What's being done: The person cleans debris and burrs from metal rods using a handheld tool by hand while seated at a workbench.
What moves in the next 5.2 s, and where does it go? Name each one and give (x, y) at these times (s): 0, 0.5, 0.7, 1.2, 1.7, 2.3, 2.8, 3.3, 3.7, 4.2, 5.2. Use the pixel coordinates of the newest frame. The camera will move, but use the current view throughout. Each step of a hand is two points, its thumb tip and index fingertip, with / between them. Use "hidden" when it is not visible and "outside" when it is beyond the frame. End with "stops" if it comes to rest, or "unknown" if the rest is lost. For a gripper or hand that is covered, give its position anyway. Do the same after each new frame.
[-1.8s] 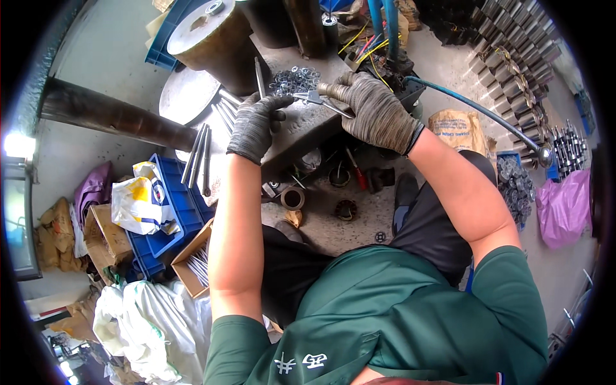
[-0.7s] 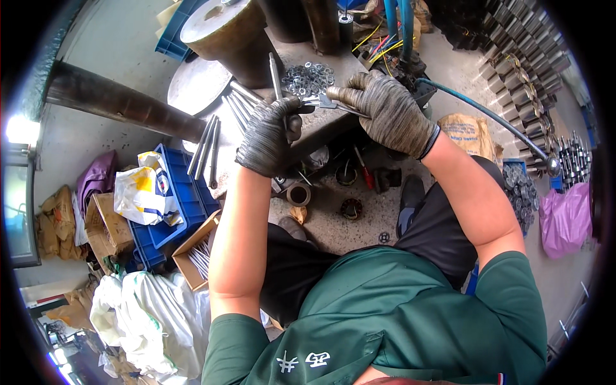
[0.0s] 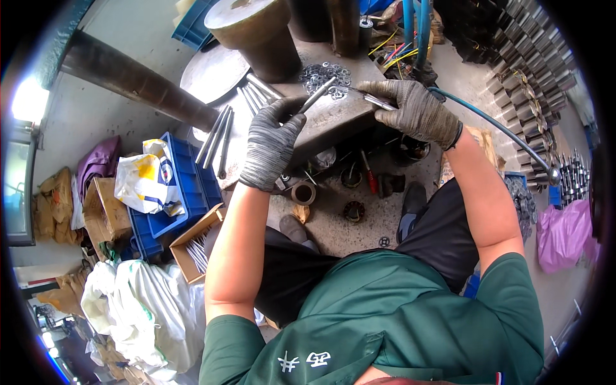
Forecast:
bent-nose metal pliers: (376, 101) (355, 130) (352, 133) (338, 141) (373, 106) (361, 122) (364, 114) (367, 116) (376, 110) (348, 116) (337, 129)
slim steel rod: (305, 107) (313, 130) (310, 135) (296, 141) (228, 130) hidden hidden hidden hidden hidden hidden
slim steel rod: hidden hidden hidden hidden hidden hidden hidden (248, 125) (289, 118) (297, 120) (281, 118)
left hand: (306, 115)/(306, 102) (306, 131)/(315, 126) (304, 135)/(313, 133) (285, 136)/(305, 133) (230, 154)/(237, 132) (269, 142)/(260, 133) (268, 147)/(263, 136) (261, 126)/(254, 117) (301, 127)/(306, 124) (313, 125)/(316, 128) (292, 125)/(302, 129)
right hand: (378, 115)/(360, 88) (373, 144)/(346, 120) (371, 148)/(341, 124) (351, 163)/(324, 136) (367, 133)/(353, 117) (361, 132)/(362, 118) (368, 117)/(362, 105) (371, 115)/(368, 109) (355, 123)/(358, 112) (348, 126)/(331, 115) (367, 136)/(336, 117)

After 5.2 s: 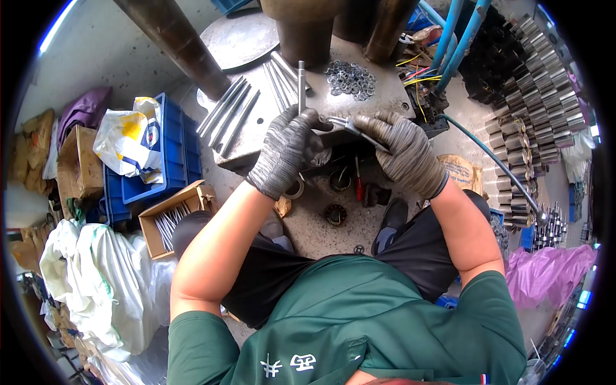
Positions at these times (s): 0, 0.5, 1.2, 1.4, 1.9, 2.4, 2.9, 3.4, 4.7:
bent-nose metal pliers: (356, 130) (396, 110) (368, 150) (365, 153) (362, 154) (376, 131) (380, 90) (388, 72) (380, 107)
slim steel rod: (301, 104) (319, 119) (333, 138) (331, 141) (335, 131) (306, 106) (303, 112) (308, 116) (335, 113)
left hand: (311, 114)/(319, 121) (315, 129)/(317, 125) (324, 138)/(337, 129) (320, 144)/(336, 131) (313, 140)/(333, 123) (286, 116)/(312, 99) (313, 126)/(320, 103) (319, 132)/(325, 112) (353, 125)/(355, 112)
right hand: (382, 143)/(360, 117) (398, 128)/(390, 99) (381, 167)/(361, 139) (377, 170)/(358, 143) (373, 170)/(354, 142) (374, 152)/(362, 126) (378, 94)/(381, 85) (378, 80)/(384, 74) (362, 121)/(355, 108)

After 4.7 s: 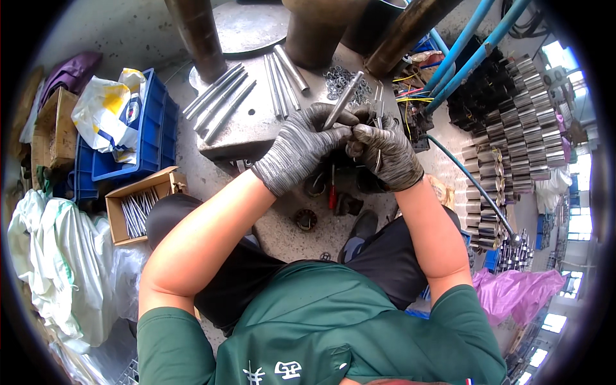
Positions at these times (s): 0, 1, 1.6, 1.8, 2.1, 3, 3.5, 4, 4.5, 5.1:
bent-nose metal pliers: (378, 117) (354, 135) (352, 137) (361, 134) (386, 123) (360, 159) (364, 158) (372, 138) (377, 129) (374, 129)
slim steel rod: (333, 116) (287, 100) (294, 107) (304, 105) (316, 121) (326, 145) (329, 148) (263, 108) (225, 86) hidden
left hand: (349, 131)/(352, 118) (308, 109)/(317, 118) (316, 117)/(313, 123) (318, 117)/(319, 117) (312, 125)/(319, 117) (323, 140)/(330, 139) (324, 138)/(332, 145) (266, 121)/(271, 98) (230, 110)/(234, 99) (281, 143)/(272, 128)
right hand: (359, 128)/(353, 115) (369, 153)/(359, 117) (376, 147)/(358, 122) (374, 147)/(362, 121) (380, 138)/(380, 111) (366, 175)/(355, 143) (368, 174)/(357, 143) (380, 167)/(369, 150) (376, 157)/(370, 142) (378, 133)/(375, 121)

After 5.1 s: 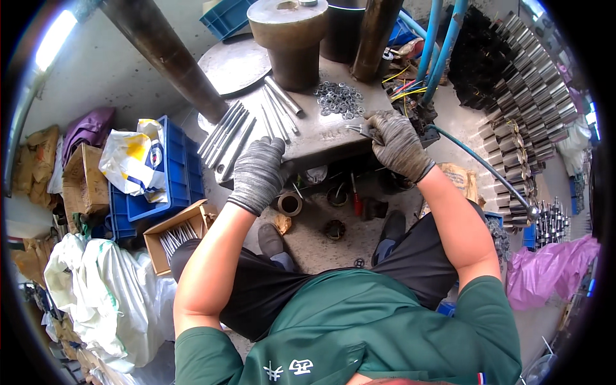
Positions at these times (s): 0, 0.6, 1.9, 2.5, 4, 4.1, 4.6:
bent-nose metal pliers: (372, 134) (367, 140) (351, 142) (341, 150) (355, 165) (353, 167) (348, 170)
slim steel rod: (269, 130) (262, 139) (297, 127) (289, 129) (325, 154) (324, 155) (327, 148)
left hand: (289, 164)/(279, 152) (256, 141)/(269, 142) (311, 134)/(313, 135) (305, 137)/(305, 139) (312, 157)/(325, 148) (311, 157)/(325, 148) (303, 163)/(322, 145)
right hand: (377, 137)/(371, 125) (370, 140)/(372, 135) (354, 167)/(342, 146) (366, 161)/(342, 136) (364, 182)/(346, 155) (362, 183)/(345, 157) (354, 185)/(338, 156)

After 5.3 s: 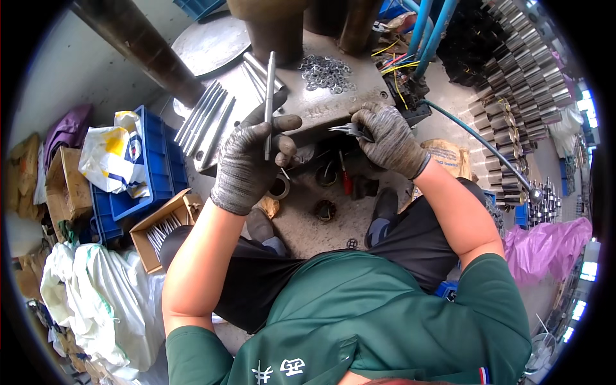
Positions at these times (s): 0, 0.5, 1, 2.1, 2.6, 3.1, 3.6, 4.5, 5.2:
bent-nose metal pliers: (357, 132) (353, 121) (369, 104) (334, 126) (345, 121) (372, 104) (359, 137) (350, 132) (376, 93)
slim steel rod: (269, 106) (271, 115) (298, 115) (270, 110) (281, 105) (298, 122) (310, 140) (284, 125) hidden
left hand: (263, 124)/(283, 99) (277, 137)/(284, 120) (307, 139)/(311, 124) (289, 120)/(288, 119) (292, 116)/(297, 113) (295, 129)/(299, 118) (303, 142)/(312, 131) (285, 137)/(291, 120) (249, 119)/(249, 104)
right hand: (360, 133)/(357, 123) (357, 123)/(359, 113) (347, 122)/(351, 116) (359, 138)/(333, 111) (362, 131)/(342, 105) (372, 122)/(362, 94) (368, 155)/(348, 126) (355, 159)/(338, 139) (375, 108)/(370, 93)

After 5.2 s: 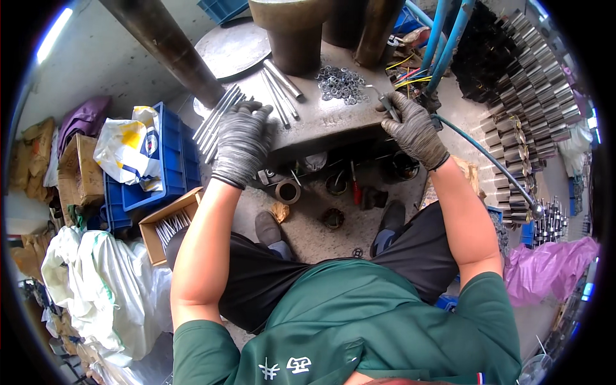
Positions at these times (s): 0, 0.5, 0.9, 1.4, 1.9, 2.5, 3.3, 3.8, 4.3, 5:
bent-nose metal pliers: (388, 105) (370, 116) (373, 130) (365, 123) (347, 134) (337, 139) (374, 127) (351, 158) (347, 159) (342, 160)
slim steel rod: (275, 100) (277, 115) (269, 127) (311, 134) (284, 123) (282, 120) (310, 133) (321, 145) (324, 142) (322, 134)
left hand: (265, 123)/(266, 109) (290, 148)/(281, 137) (265, 130)/(277, 131) (325, 141)/(325, 138) (305, 129)/(305, 130) (301, 129)/(298, 130) (305, 138)/(309, 129) (307, 147)/(322, 139) (301, 153)/(320, 138) (297, 150)/(318, 131)
right hand: (386, 120)/(382, 105) (376, 122)/(372, 110) (376, 128)/(375, 120) (346, 141)/(348, 131) (351, 156)/(336, 124) (360, 150)/(335, 124) (376, 141)/(365, 113) (357, 174)/(341, 147) (353, 176)/(335, 148) (348, 174)/(332, 141)

